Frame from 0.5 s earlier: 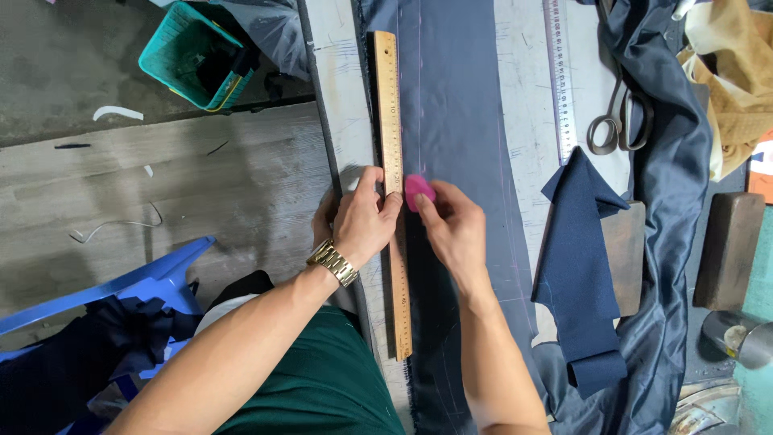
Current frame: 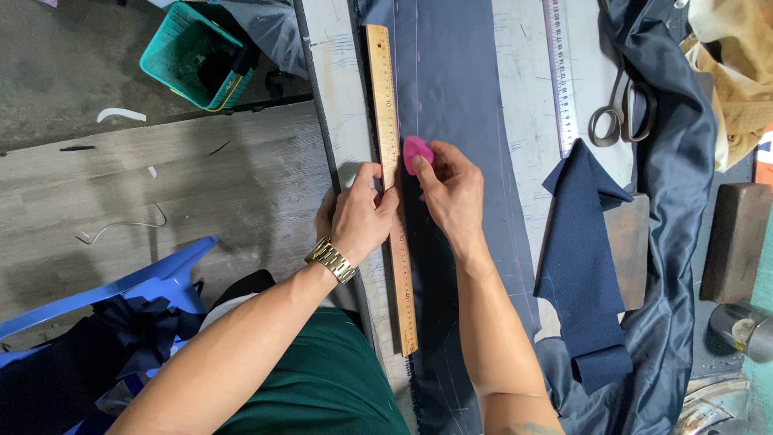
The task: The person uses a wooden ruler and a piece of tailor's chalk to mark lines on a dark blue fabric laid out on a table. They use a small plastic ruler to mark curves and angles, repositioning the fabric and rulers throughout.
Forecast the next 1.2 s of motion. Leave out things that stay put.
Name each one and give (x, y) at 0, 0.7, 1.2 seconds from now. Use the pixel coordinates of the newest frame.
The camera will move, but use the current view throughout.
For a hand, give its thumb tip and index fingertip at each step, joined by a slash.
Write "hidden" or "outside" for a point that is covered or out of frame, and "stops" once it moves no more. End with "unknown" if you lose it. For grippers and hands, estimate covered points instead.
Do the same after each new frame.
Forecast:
pink tailor's chalk: (417, 155) (412, 152) (459, 236)
right hand: (418, 159)/(424, 150) (415, 156)/(418, 146) (460, 244)/(466, 232)

